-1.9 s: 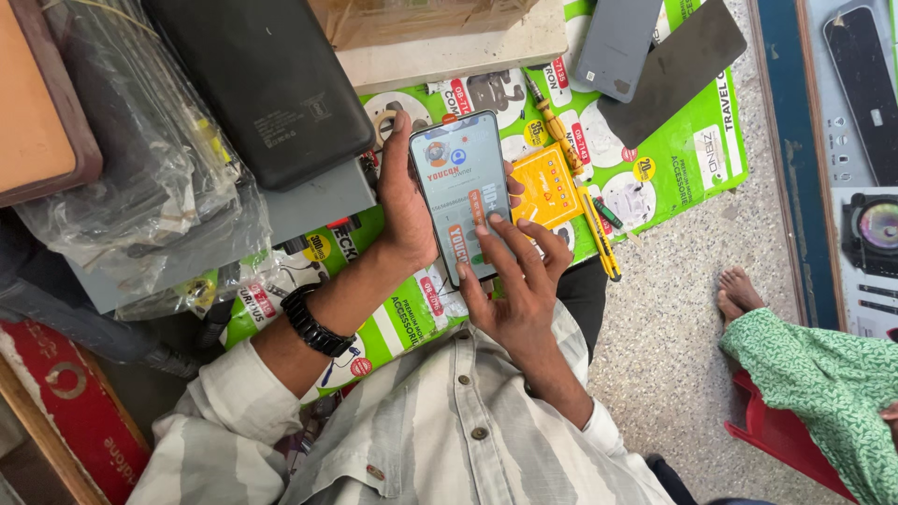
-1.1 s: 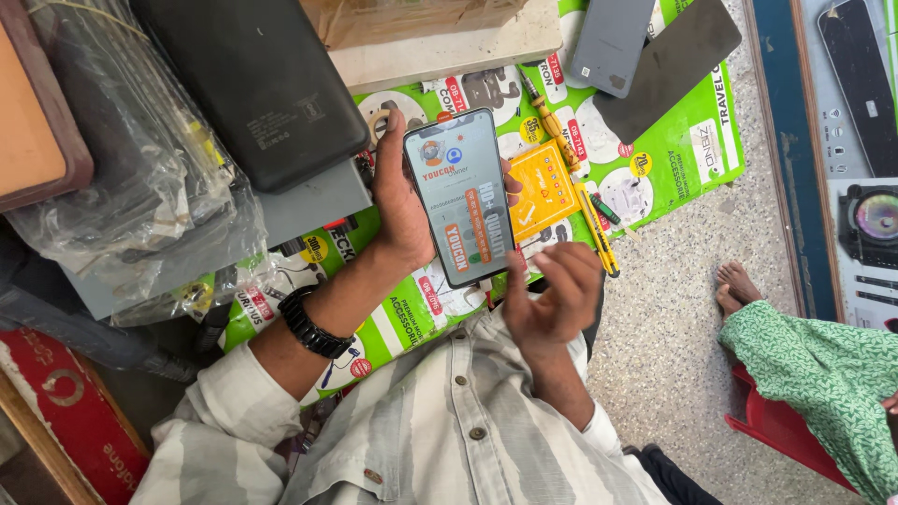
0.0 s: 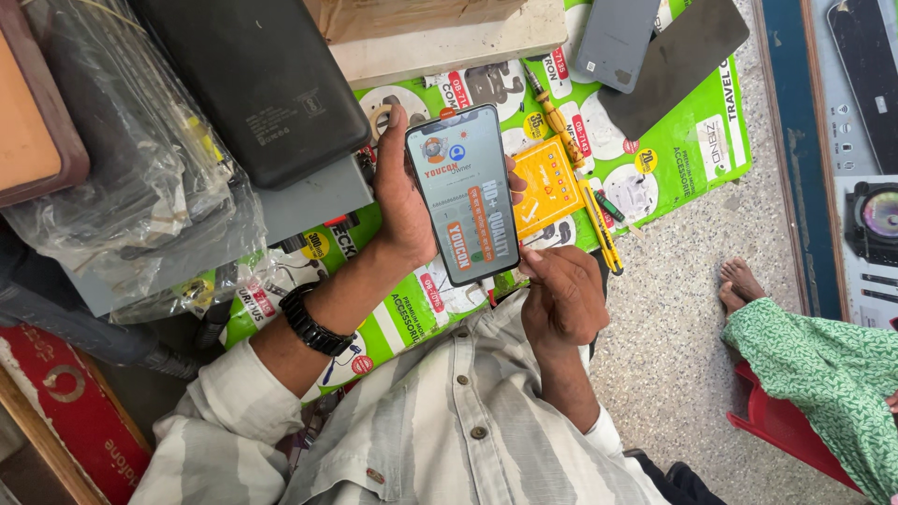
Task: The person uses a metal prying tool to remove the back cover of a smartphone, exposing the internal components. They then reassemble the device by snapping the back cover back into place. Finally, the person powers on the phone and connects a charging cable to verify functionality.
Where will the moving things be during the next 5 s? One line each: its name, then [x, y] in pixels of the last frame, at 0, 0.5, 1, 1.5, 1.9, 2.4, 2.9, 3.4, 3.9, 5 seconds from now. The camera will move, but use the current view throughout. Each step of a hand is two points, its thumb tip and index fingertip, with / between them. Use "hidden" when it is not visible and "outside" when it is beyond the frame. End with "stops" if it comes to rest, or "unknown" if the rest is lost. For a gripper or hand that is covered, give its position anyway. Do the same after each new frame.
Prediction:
red charging cable with white plug: [492, 297] hidden hidden hidden hidden hidden hidden hidden hidden [498, 278]
left hand: [387, 111]/[499, 149] [387, 113]/[496, 138] [388, 114]/[494, 137] [388, 113]/[496, 139] [388, 114]/[496, 137] [390, 116]/[496, 136] [390, 114]/[496, 138] [391, 113]/[498, 137] [389, 113]/[498, 141] [375, 121]/[482, 139]
right hand: [530, 257]/[534, 254] [468, 273]/[479, 239] [473, 265]/[484, 237] [477, 264]/[483, 238] [480, 261]/[486, 237] [469, 268]/[478, 242] [473, 262]/[486, 235] [475, 261]/[486, 236] [479, 259]/[488, 237] [490, 279]/[502, 272]

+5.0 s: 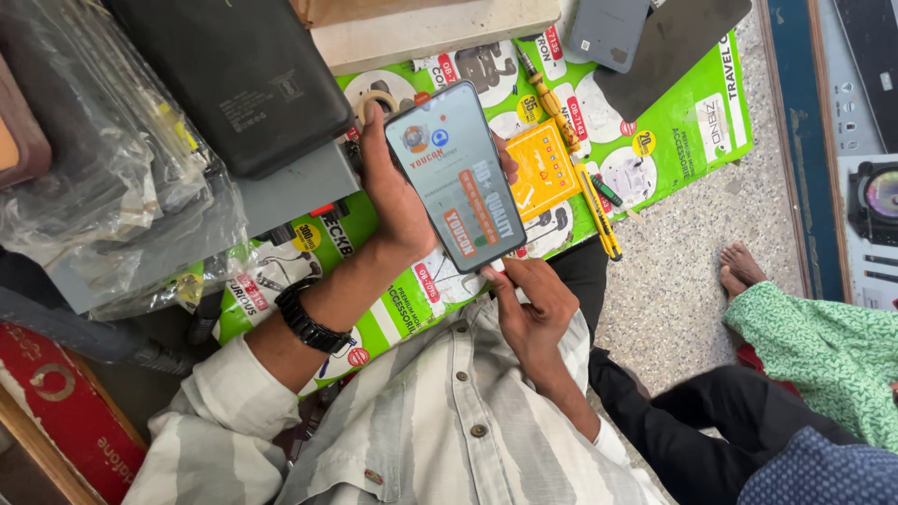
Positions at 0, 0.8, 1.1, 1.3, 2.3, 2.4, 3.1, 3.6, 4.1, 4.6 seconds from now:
smartphone with printed screen film: [455, 177] [454, 172] [458, 174] [460, 179] [458, 181] [457, 180] [434, 185] [427, 210] [436, 201] [436, 203]
red charging cable with white plug: [498, 268] [514, 263] [506, 268] [499, 269] [497, 268] [497, 269] [477, 290] stops
left hand: [368, 107]/[480, 125] [357, 112]/[467, 111] [363, 113]/[476, 121] [376, 110]/[487, 128] [371, 103]/[477, 115] [370, 104]/[475, 113] [350, 128]/[455, 132] [345, 144]/[453, 148] [353, 139]/[459, 145] [351, 138]/[463, 150]
right hand: [489, 270]/[502, 263] [528, 269]/[513, 246] [518, 263]/[498, 254] [503, 264]/[497, 241] [496, 270]/[534, 211] [496, 270]/[532, 212] [440, 380]/[435, 366] outside/[313, 490] outside outside

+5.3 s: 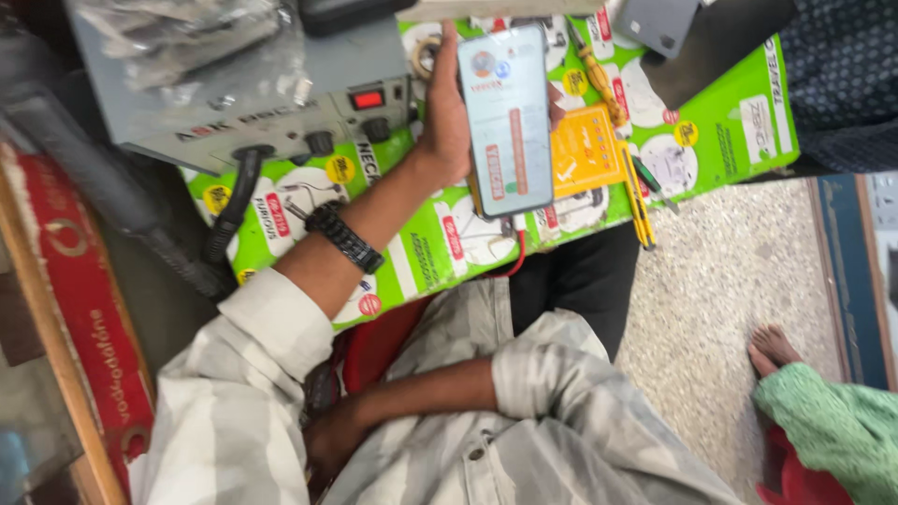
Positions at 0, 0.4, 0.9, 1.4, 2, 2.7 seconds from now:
smartphone with printed screen film: [505, 119] [512, 120] [513, 106] [537, 80] [525, 64] [530, 68]
red charging cable with white plug: [521, 247] [521, 247] [531, 215] [544, 201] [543, 213] [534, 228]
left hand: [444, 25]/[548, 67] [449, 21]/[552, 64] [444, 15]/[540, 44] [469, 35]/[569, 53] [470, 29]/[563, 42] [473, 39]/[572, 54]
right hand: [312, 503]/[284, 482] [467, 318]/[455, 290] [535, 222]/[555, 201] [540, 198]/[551, 191] [549, 208]/[549, 206] [560, 204]/[536, 197]

